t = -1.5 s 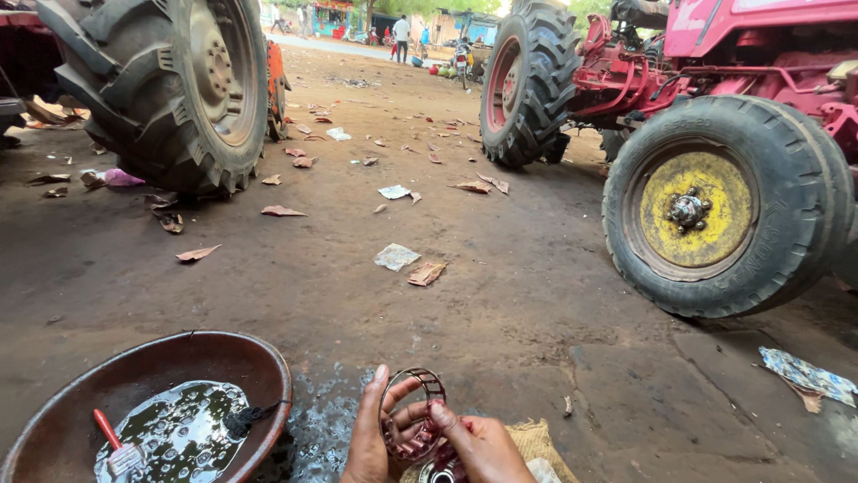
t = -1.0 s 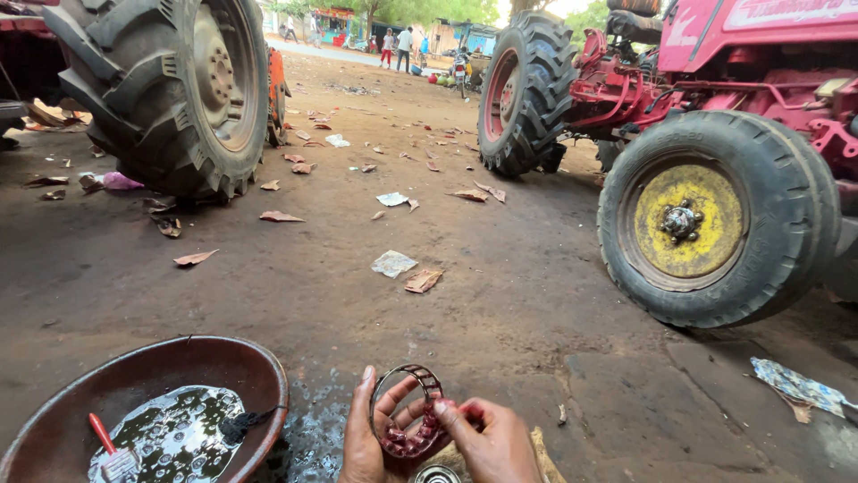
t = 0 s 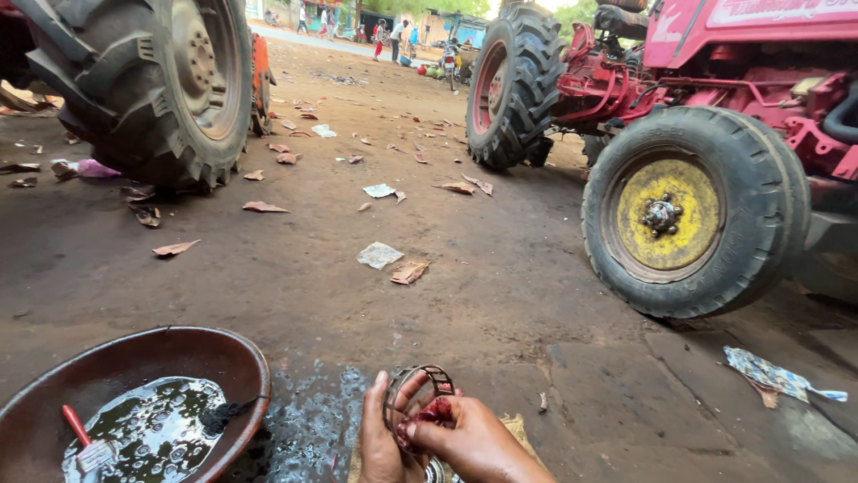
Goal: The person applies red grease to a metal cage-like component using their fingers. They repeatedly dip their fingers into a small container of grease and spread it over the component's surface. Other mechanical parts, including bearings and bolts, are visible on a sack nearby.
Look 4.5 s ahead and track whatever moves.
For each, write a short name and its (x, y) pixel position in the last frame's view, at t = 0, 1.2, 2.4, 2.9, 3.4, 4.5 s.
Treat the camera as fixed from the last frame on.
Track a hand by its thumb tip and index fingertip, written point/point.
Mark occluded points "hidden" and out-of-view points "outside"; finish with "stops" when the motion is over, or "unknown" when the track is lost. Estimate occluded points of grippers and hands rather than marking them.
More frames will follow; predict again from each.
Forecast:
metal bearing cage ring: (418, 405) (429, 427) (438, 441) (430, 435) stops
left hand: (376, 375)/(428, 378) (381, 408)/(437, 398) (388, 403)/(450, 397) (381, 407)/(442, 394) (365, 406)/(435, 388) (376, 399)/(442, 382)
right hand: (411, 431)/(411, 435) (425, 466)/(431, 462) (422, 444)/(425, 461) (419, 456)/(416, 454) (423, 431)/(416, 435) (444, 418)/(430, 406)

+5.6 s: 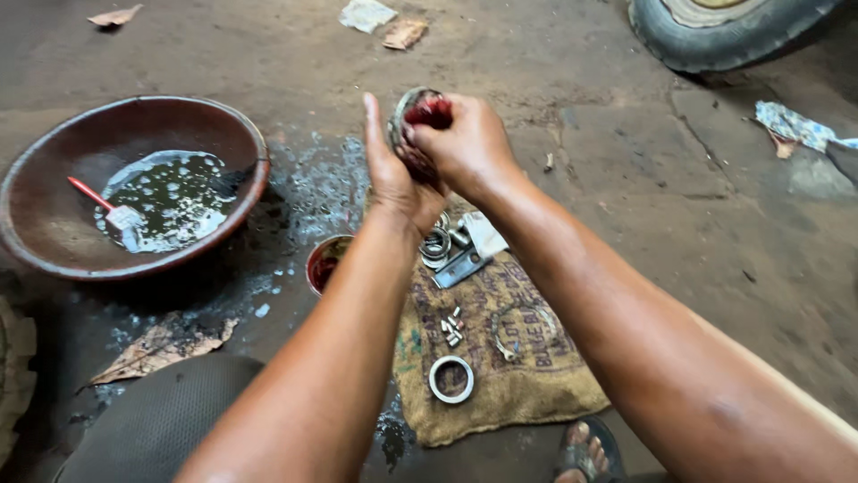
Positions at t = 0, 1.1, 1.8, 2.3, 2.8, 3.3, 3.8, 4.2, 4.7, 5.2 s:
metal bearing cage ring: (418, 131) (424, 151) (431, 146) (442, 146) (446, 159) (439, 162) (435, 159) (433, 157) (434, 157) (430, 142)
left hand: (358, 98)/(435, 99) (353, 130)/(427, 112) (351, 121)/(444, 100) (359, 111)/(463, 98) (369, 126)/(457, 119) (363, 128)/(449, 120) (364, 126)/(447, 114) (355, 129)/(440, 112) (360, 123)/(445, 111) (345, 109)/(442, 87)
right hand: (417, 133)/(411, 124) (418, 166)/(412, 166) (433, 143)/(423, 141) (434, 159)/(432, 143) (432, 143)/(428, 151) (426, 167)/(422, 165) (437, 144)/(422, 144) (429, 159)/(415, 148) (418, 162)/(416, 160) (449, 128)/(438, 131)

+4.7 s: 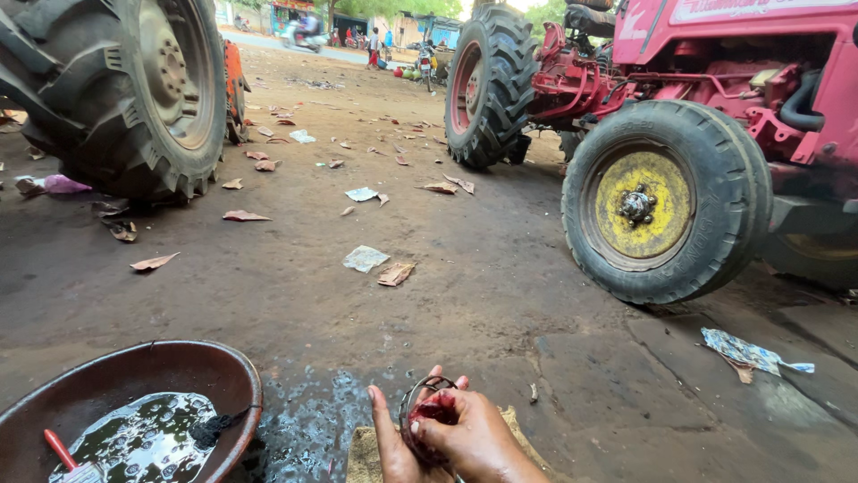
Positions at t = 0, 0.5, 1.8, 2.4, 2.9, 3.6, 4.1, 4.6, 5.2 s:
metal bearing cage ring: (432, 419) (429, 411) (427, 397) (436, 397) (425, 403) (425, 378) (445, 385) (438, 416) (440, 423)
left hand: (366, 390)/(439, 370) (356, 384)/(438, 358) (349, 386)/(422, 352) (358, 379)/(437, 348) (354, 384)/(429, 355) (378, 365)/(428, 352) (387, 367)/(457, 365) (366, 386)/(430, 376) (388, 389)/(450, 402)
right hand: (418, 426)/(415, 423) (445, 401)/(436, 400) (421, 431)/(413, 379) (424, 427)/(419, 415) (417, 428)/(417, 420) (412, 407)/(409, 401) (430, 409)/(427, 400) (456, 375)/(461, 370) (454, 398)/(451, 376)

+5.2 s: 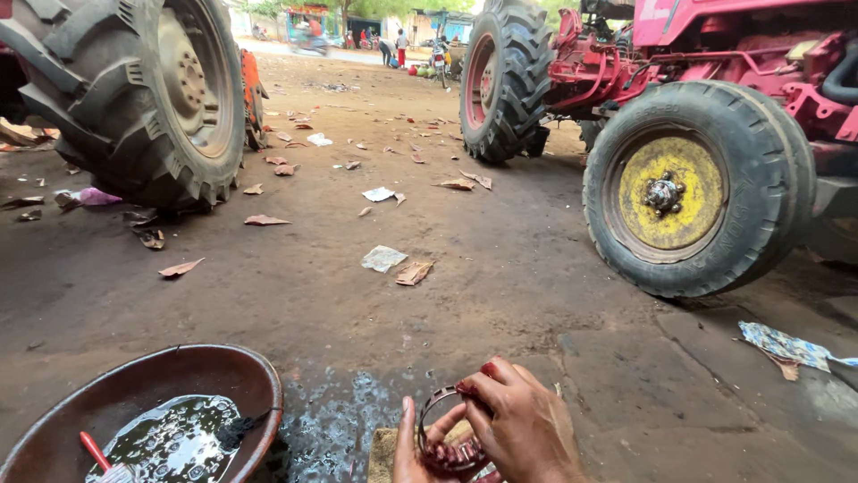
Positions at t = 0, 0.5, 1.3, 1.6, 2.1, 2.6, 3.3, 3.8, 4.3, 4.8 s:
metal bearing cage ring: (454, 431) (440, 424) (441, 424) (447, 439) (448, 469) (440, 477) outside outside (437, 481) (428, 482)
left hand: (402, 396)/(466, 408) (398, 403)/(448, 404) (396, 403)/(447, 401) (405, 417)/(461, 420) (412, 428)/(462, 431) (408, 441)/(445, 448) (422, 464)/(448, 469) (417, 452)/(452, 464) (399, 446)/(433, 452) (392, 443)/(433, 456)
right hand: (467, 405)/(463, 383) (475, 402)/(475, 385) (482, 408)/(491, 383) (473, 414)/(473, 409) (462, 438)/(465, 422) outside/(449, 479) outside outside (465, 459)/(471, 460) (480, 454)/(467, 446)

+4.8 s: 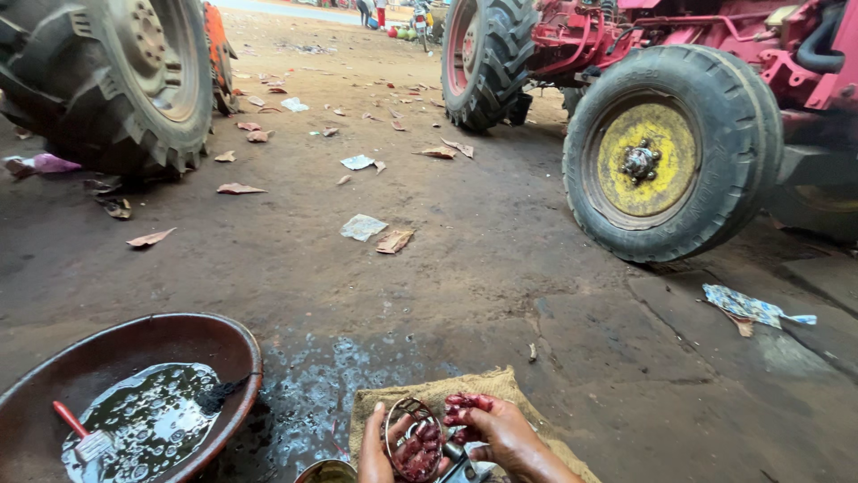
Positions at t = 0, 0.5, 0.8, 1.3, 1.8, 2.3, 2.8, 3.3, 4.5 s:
metal bearing cage ring: (414, 440) (428, 442) (429, 445) (427, 444) (425, 444) (428, 448) (429, 477) (434, 477) (426, 383)
left hand: (378, 404)/(419, 415) (386, 406)/(432, 415) (393, 407)/(433, 418) (390, 407)/(431, 417) (387, 408)/(432, 417) (397, 408)/(438, 430) (414, 424)/(436, 463) (415, 426)/(439, 460) (407, 349)/(434, 374)
right hand: (465, 412)/(452, 405) (442, 417)/(438, 408) (444, 427)/(446, 417) (442, 431)/(447, 408) (438, 431)/(439, 409) (446, 442)/(433, 428) (439, 461)/(445, 455) (445, 469)/(447, 449) (478, 345)/(474, 352)

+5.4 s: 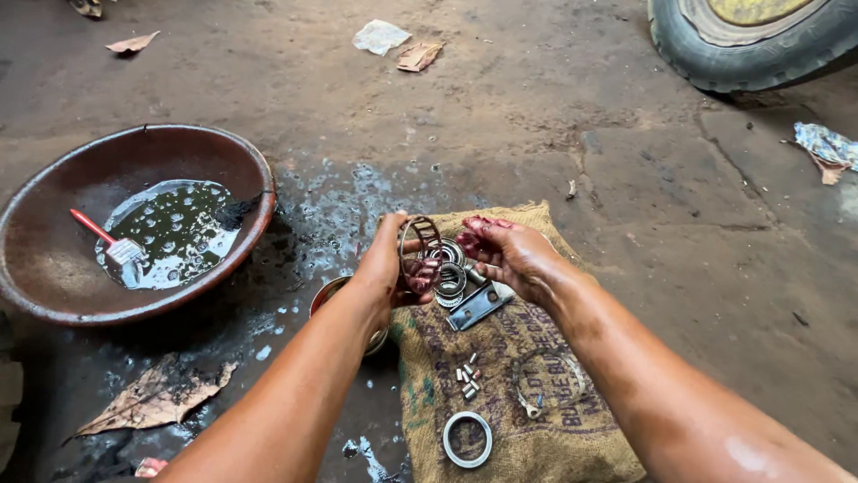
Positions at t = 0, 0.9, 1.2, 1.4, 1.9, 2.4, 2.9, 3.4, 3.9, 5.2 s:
metal bearing cage ring: (420, 256) (429, 268) (425, 268) (418, 278) (429, 278) (430, 283) (426, 294) (424, 289) (414, 274) (416, 272)
small steel bearing roller: hidden (491, 353) (494, 309) (474, 276) (453, 275) hidden hidden hidden hidden hidden
left hand: (402, 216)/(425, 245) (415, 224)/(437, 254) (409, 225)/(435, 254) (401, 234)/(426, 262) (413, 236)/(431, 267) (410, 240)/(432, 270) (425, 252)/(436, 288) (417, 245)/(431, 287) (393, 229)/(422, 261) (395, 231)/(418, 260)
right hand: (478, 226)/(469, 230) (495, 352)/(494, 348) (494, 313)/(493, 315) (479, 283)/(475, 278) (458, 273)/(454, 276) (427, 291)/(420, 270) (425, 304)/(441, 301) (422, 299)/(432, 297) (441, 271)/(437, 266) (436, 264)/(432, 260)

